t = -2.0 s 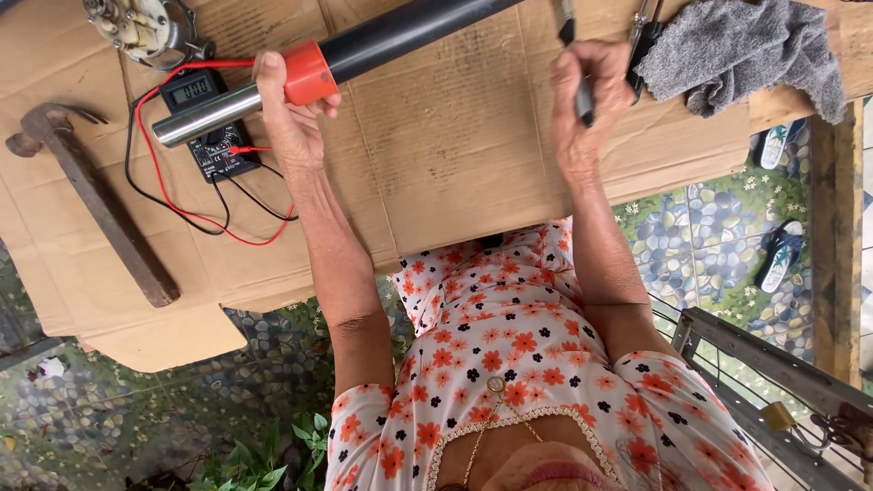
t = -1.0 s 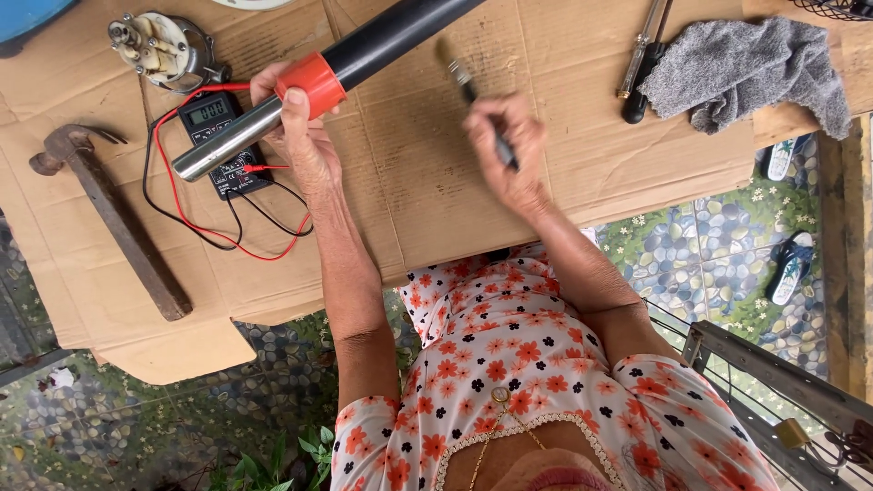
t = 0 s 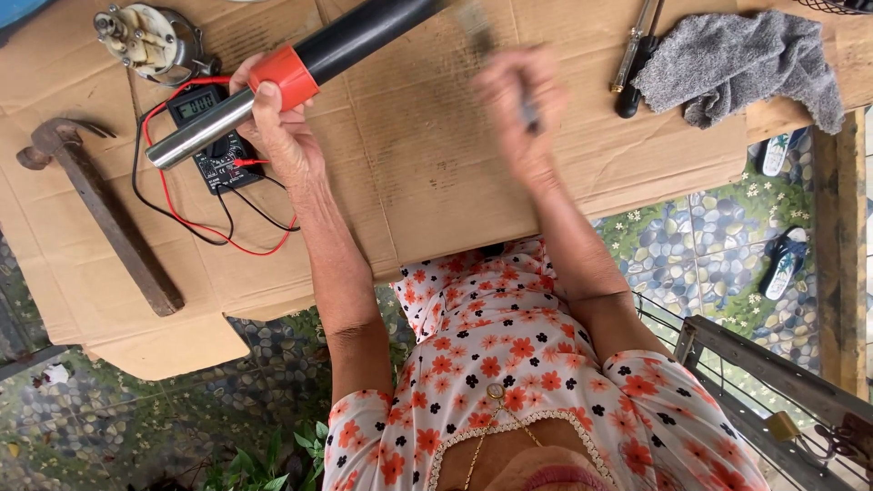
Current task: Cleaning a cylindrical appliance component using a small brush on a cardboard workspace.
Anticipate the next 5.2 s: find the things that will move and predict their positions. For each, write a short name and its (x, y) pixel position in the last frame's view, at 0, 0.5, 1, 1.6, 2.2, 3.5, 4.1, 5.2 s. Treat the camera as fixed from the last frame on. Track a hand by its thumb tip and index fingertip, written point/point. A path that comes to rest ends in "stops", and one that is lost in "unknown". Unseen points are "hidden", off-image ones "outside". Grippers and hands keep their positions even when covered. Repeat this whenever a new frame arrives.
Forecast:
small paintbrush with black and gray handle: (499, 65) (373, 129) (591, 25) (483, 68) (594, 28) (525, 51) (430, 89) (563, 58)
left hand: (269, 85)/(263, 67) (271, 86)/(261, 63) (267, 88)/(248, 59) (267, 75)/(245, 61) (270, 75)/(245, 57) (284, 84)/(248, 54) stops
right hand: (495, 76)/(490, 78) (371, 143)/(378, 130) (585, 21)/(586, 21) (480, 80)/(480, 85) (593, 27)/(590, 35) (517, 59)/(515, 57) (430, 102)/(435, 100) (560, 62)/(556, 61)

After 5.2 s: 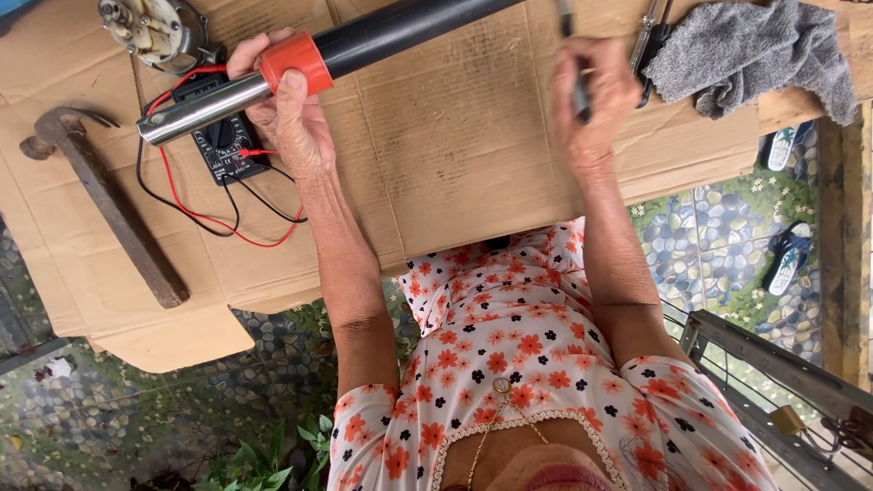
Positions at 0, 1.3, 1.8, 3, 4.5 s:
small paintbrush with black and gray handle: (572, 48) (640, 2) (647, 7) (658, 1) outside
right hand: (569, 52)/(564, 51) outside/(627, 2) outside/(641, 16) outside/(667, 5) outside

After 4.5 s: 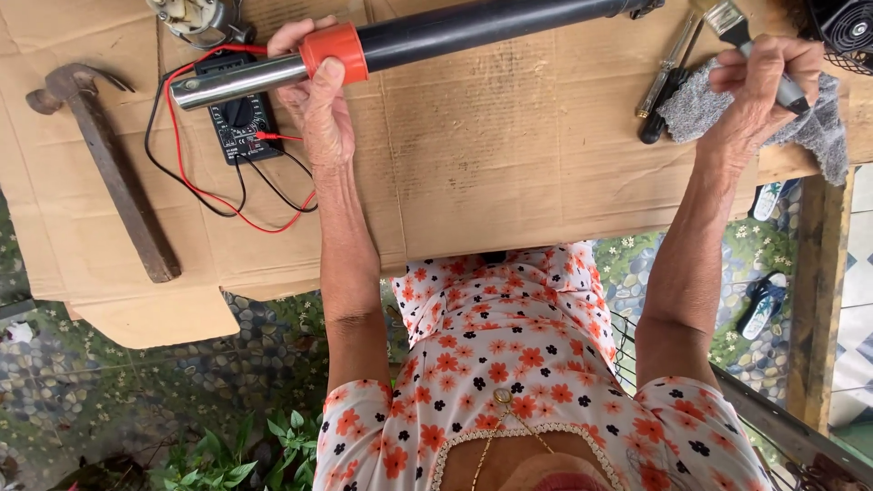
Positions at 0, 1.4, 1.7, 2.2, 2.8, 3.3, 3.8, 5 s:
small paintbrush with black and gray handle: (747, 48) (631, 56) (512, 80) (545, 62) (439, 118) (616, 76) (404, 110) (579, 81)
right hand: (761, 39)/(755, 49) (629, 61)/(621, 70) (515, 93)/(507, 97) (543, 72)/(535, 78) (445, 128)/(447, 126) (622, 80)/(621, 83) (406, 122)/(410, 122) (581, 89)/(576, 92)

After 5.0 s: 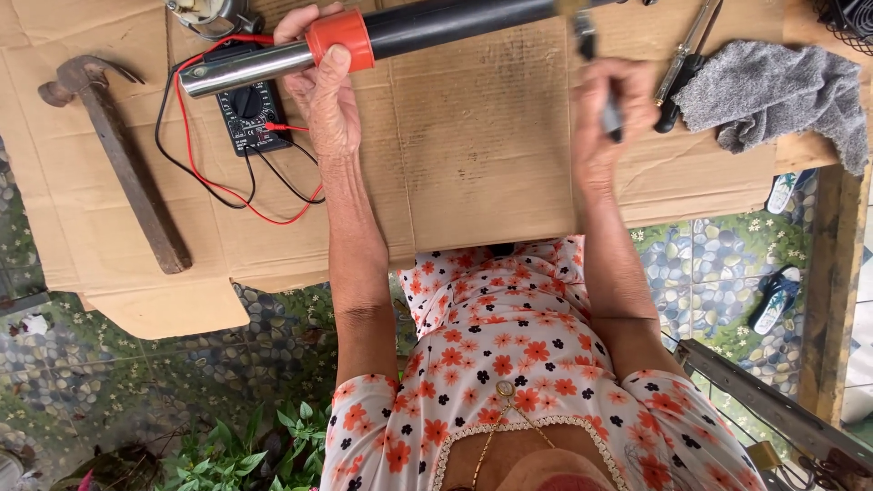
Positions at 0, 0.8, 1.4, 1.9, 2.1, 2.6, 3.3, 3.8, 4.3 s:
small paintbrush with black and gray handle: (593, 65) (414, 74) (416, 115) (441, 44) (431, 39) (506, 72) (459, 96) (627, 62) (518, 74)
right hand: (595, 73)/(590, 76) (414, 77)/(418, 88) (419, 124)/(422, 132) (437, 39)/(439, 58) (431, 37)/(431, 49) (520, 65)/(516, 73) (467, 105)/(467, 115) (626, 65)/(619, 71) (522, 85)/(514, 92)

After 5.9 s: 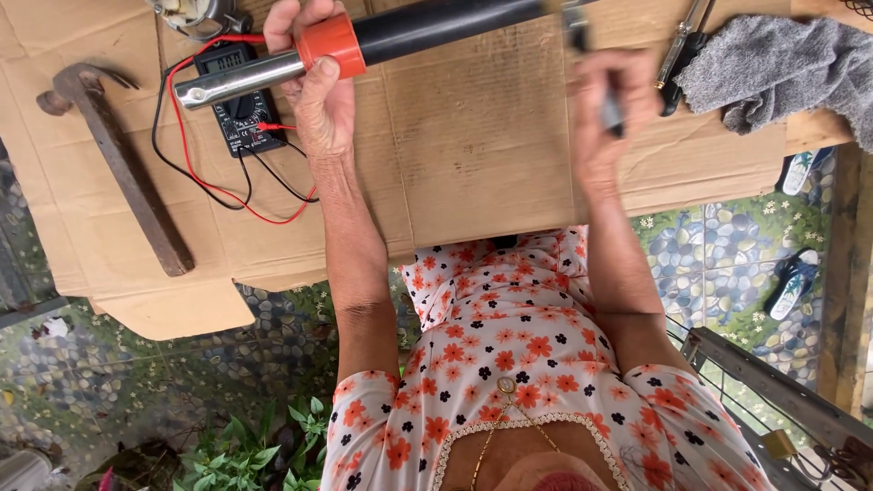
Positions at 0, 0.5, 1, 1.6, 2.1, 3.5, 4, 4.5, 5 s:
black and chrome pole with red collar: (411, 30) (415, 29) (413, 29) (438, 26) (420, 22) (354, 42) (349, 55) (369, 75) (371, 91)
small paintbrush with black and gray handle: (591, 61) (397, 109) (661, 40) (665, 39) (669, 36) (426, 94) (614, 33) (614, 31) (501, 88)
left hand: (330, 66)/(292, 7) (331, 70)/(303, 25) (334, 71)/(309, 24) (358, 64)/(325, 8) (333, 66)/(303, 17) (267, 129)/(199, 82) (267, 136)/(209, 94) (291, 157)/(241, 124) (313, 172)/(257, 136)
right hand: (619, 83)/(615, 58) (413, 129)/(408, 129) (654, 38)/(654, 49) (660, 36)/(654, 46) (663, 37)/(656, 50) (449, 102)/(454, 87) (606, 13)/(588, 38) (603, 8)/(583, 35) (509, 82)/(516, 79)

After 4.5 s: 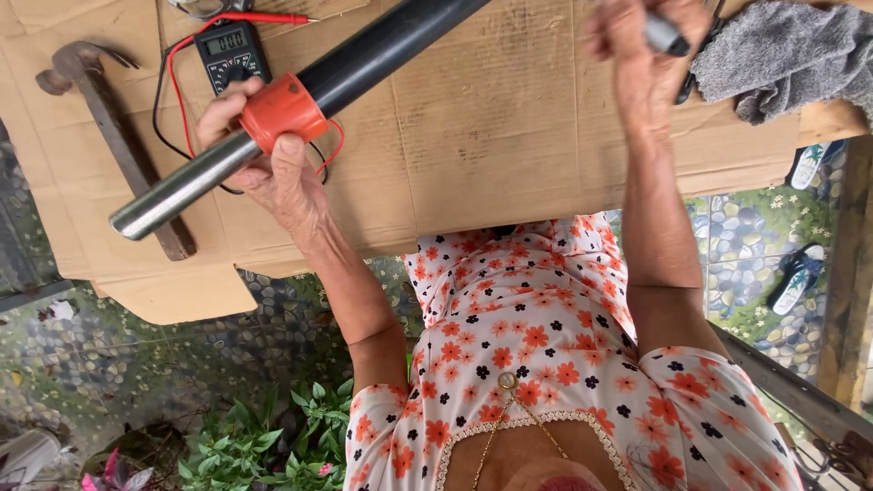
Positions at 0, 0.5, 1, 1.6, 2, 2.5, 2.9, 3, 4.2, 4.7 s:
black and chrome pole with red collar: (368, 57) (370, 73) (384, 72) (388, 83) (379, 88) (398, 91) (403, 91) (406, 88) (393, 86) (386, 92)
small paintbrush with black and gray handle: (625, 14) (505, 72) (532, 32) (465, 116) (580, 23) (500, 94) (597, 16) (562, 62) outside outside
left hand: (288, 141)/(237, 106) (311, 157)/(254, 119) (329, 163)/(267, 126) (337, 174)/(279, 136) (341, 174)/(281, 135) (376, 182)/(307, 141) (376, 198)/(320, 153) (376, 196)/(318, 151) (349, 187)/(290, 146) (337, 188)/(280, 148)
right hand: outside/(592, 18) (514, 67)/(521, 63) (531, 34)/(535, 30) (480, 117)/(480, 98) (582, 3)/(587, 9) (507, 86)/(512, 73) outside (577, 35)/(571, 40) outside outside

